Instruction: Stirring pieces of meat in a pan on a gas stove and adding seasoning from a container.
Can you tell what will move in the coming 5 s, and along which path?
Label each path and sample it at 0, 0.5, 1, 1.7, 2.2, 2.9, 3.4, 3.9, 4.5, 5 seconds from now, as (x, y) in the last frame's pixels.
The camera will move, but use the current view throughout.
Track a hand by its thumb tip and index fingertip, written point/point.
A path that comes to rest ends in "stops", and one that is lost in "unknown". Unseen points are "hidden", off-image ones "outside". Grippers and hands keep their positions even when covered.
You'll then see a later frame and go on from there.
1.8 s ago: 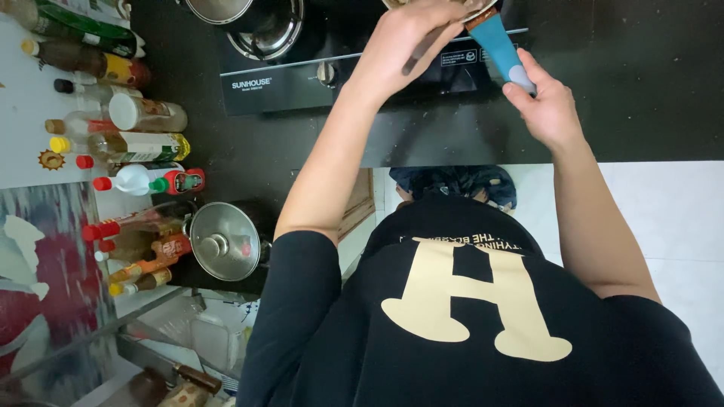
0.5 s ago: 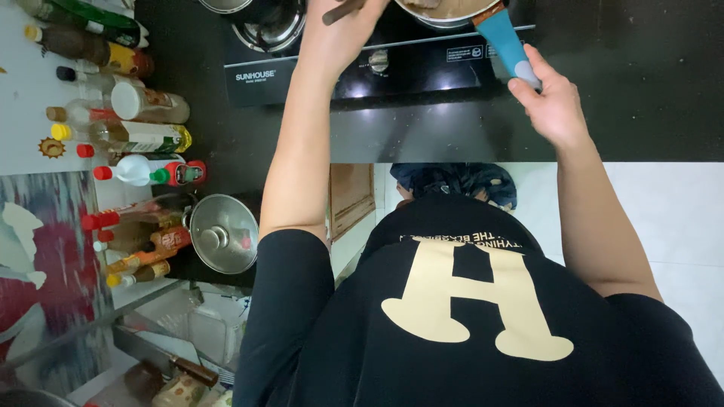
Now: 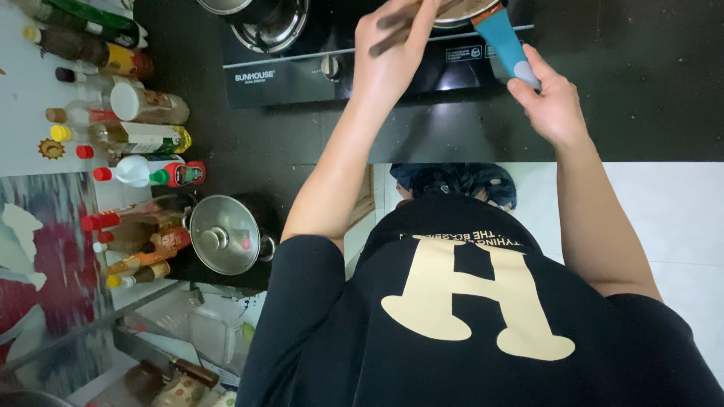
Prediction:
pair of dark wooden chopsticks: (402, 28) (377, 49) (429, 80) (417, 44) (368, 47) (391, 51) (421, 62) (385, 67) (399, 66) (397, 49)
left hand: (432, 9)/(430, 5) (405, 24)/(406, 8) (446, 66)/(446, 47) (442, 21)/(443, 5) (397, 16)/outside (419, 23)/(418, 9) (442, 52)/(447, 33) (410, 45)/(408, 28) (417, 54)/(421, 36) (416, 24)/(414, 9)

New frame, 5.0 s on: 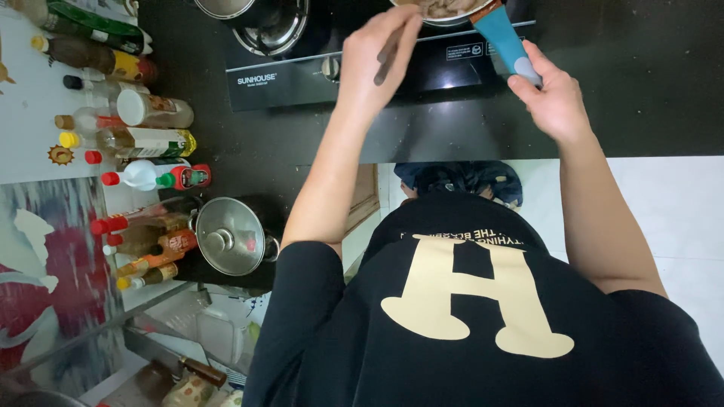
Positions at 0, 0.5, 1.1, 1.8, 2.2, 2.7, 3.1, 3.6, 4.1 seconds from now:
pair of dark wooden chopsticks: (394, 43) (377, 39) (424, 60) (420, 23) (400, 20) (421, 26) (387, 28) (377, 27) (344, 7)
left hand: (413, 18)/(411, 3) (406, 17)/(405, 0) (444, 44)/(445, 25) (448, 7)/outside outside (449, 6)/outside (418, 5)/outside (413, 9)/outside outside

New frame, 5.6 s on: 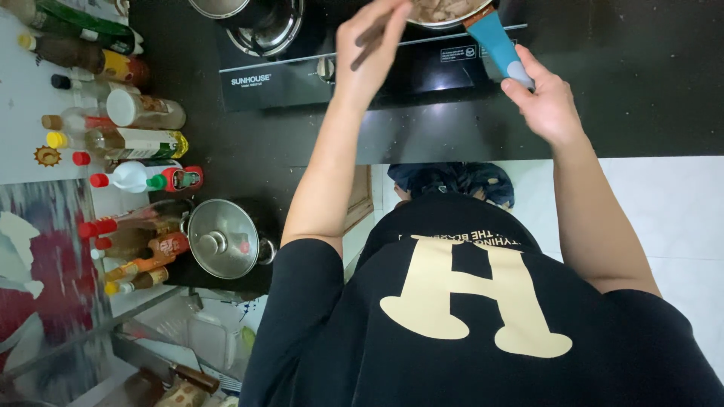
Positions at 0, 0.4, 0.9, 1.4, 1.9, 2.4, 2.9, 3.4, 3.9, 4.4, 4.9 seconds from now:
pair of dark wooden chopsticks: (378, 32) (398, 27) (374, 20) (410, 15) (369, 7) (398, 13) (410, 18) (367, 20) (388, 45) (355, 20) (392, 37)
left hand: (408, 12)/outside outside outside outside outside outside outside outside/(394, 5) (421, 24)/(420, 8) outside/(373, 9) (422, 22)/(422, 9)

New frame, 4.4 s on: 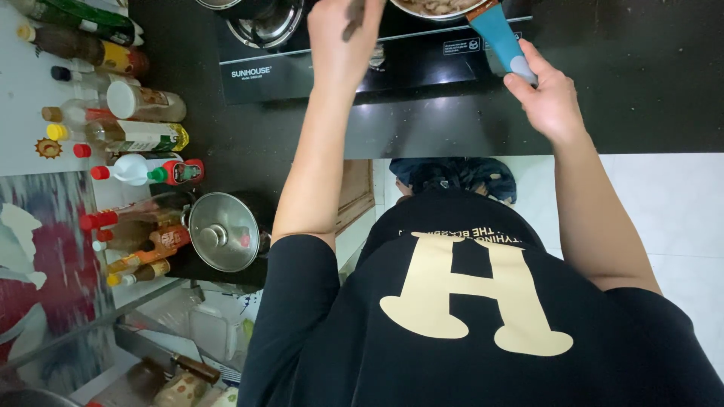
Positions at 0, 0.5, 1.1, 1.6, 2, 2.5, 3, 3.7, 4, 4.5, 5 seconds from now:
pair of dark wooden chopsticks: (356, 11) (394, 29) (407, 41) (371, 6) (393, 17) (418, 30) (402, 26) (382, 21) (411, 50) (373, 16) (387, 24)
left hand: outside (425, 13)/outside (440, 11)/outside outside unknown

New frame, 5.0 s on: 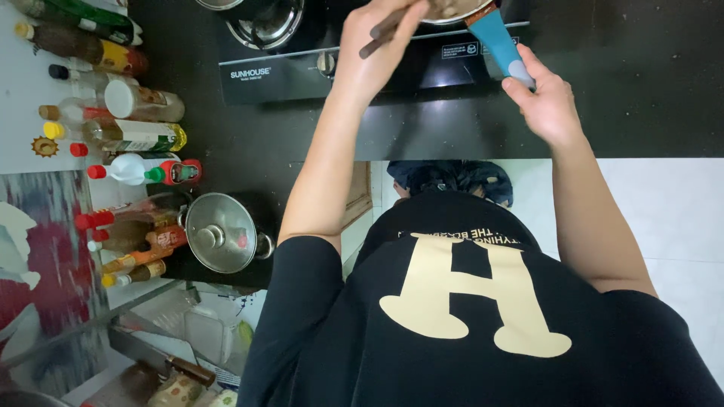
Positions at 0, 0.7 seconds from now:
pair of dark wooden chopsticks: (389, 27) (414, 44)
left hand: (421, 11)/outside (447, 26)/(445, 5)

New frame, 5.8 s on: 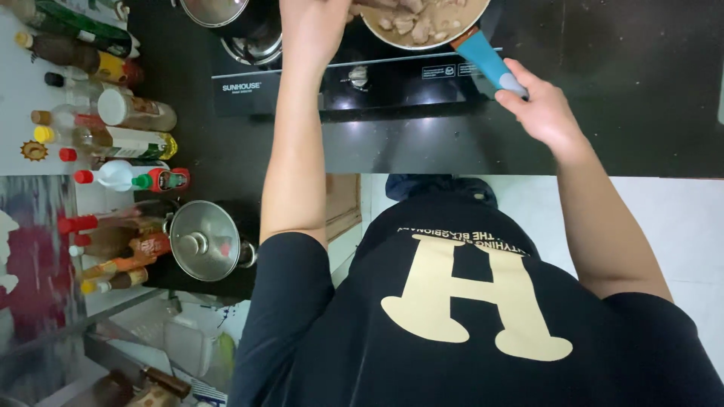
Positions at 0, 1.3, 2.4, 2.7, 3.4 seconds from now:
pair of dark wooden chopsticks: (373, 3) (383, 26) (372, 41) (363, 52) (374, 57)
left hand: outside (409, 2)/outside (394, 18)/(392, 12) (393, 32)/(391, 20) (394, 47)/(396, 36)

